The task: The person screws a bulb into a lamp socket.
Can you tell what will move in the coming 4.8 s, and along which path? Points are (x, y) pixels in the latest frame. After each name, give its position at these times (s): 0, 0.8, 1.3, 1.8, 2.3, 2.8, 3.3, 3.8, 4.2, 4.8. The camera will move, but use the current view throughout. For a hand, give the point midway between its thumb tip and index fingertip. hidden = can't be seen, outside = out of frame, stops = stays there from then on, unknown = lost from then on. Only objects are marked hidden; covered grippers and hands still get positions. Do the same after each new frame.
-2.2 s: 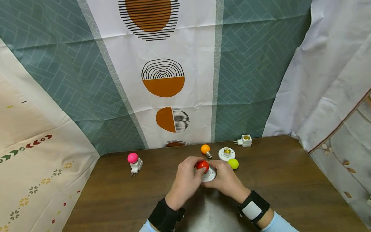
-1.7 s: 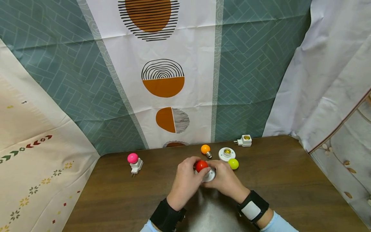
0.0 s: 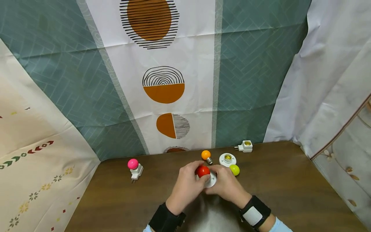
round white lamp socket: (211, 180) (210, 181) (209, 180) (211, 181) (211, 180) (209, 177) (208, 177) (205, 184) (205, 185) (203, 183)
left hand: (207, 170) (207, 172) (205, 170) (206, 172) (207, 171) (198, 166) (198, 176) (205, 183) (206, 185) (202, 183)

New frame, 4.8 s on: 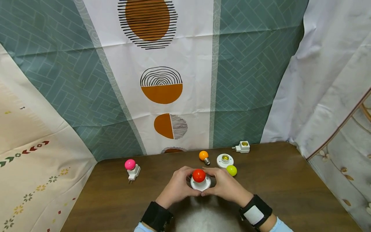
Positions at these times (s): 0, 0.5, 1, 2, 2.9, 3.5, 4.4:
red bulb: (199, 175) (184, 163) (162, 156) (153, 162) stops
round white lamp socket: (201, 184) (188, 171) (166, 162) (156, 169) stops
left hand: (200, 184) (187, 171) (165, 163) (155, 172) (154, 174) (155, 158) (188, 173)
right hand: (198, 182) (201, 176) (202, 174) (201, 176) (202, 178) (205, 166) (229, 152)

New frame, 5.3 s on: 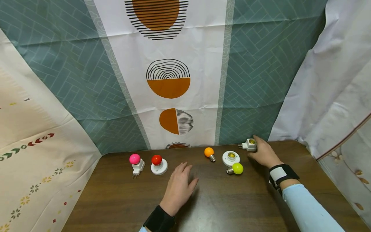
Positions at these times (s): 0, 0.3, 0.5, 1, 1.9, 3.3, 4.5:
yellow-green bulb: (238, 169) (238, 169) (238, 169) (238, 169) (238, 169) (234, 173) (196, 164)
white plug-in lamp socket: (250, 144) (249, 146) (248, 147) (248, 150) (246, 145) (240, 146) (221, 156)
left hand: (193, 174) (193, 174) (194, 174) (198, 175) (229, 169) (234, 177) (197, 164)
right hand: (250, 145) (248, 145) (248, 146) (247, 151) (246, 145) (239, 146) (219, 156)

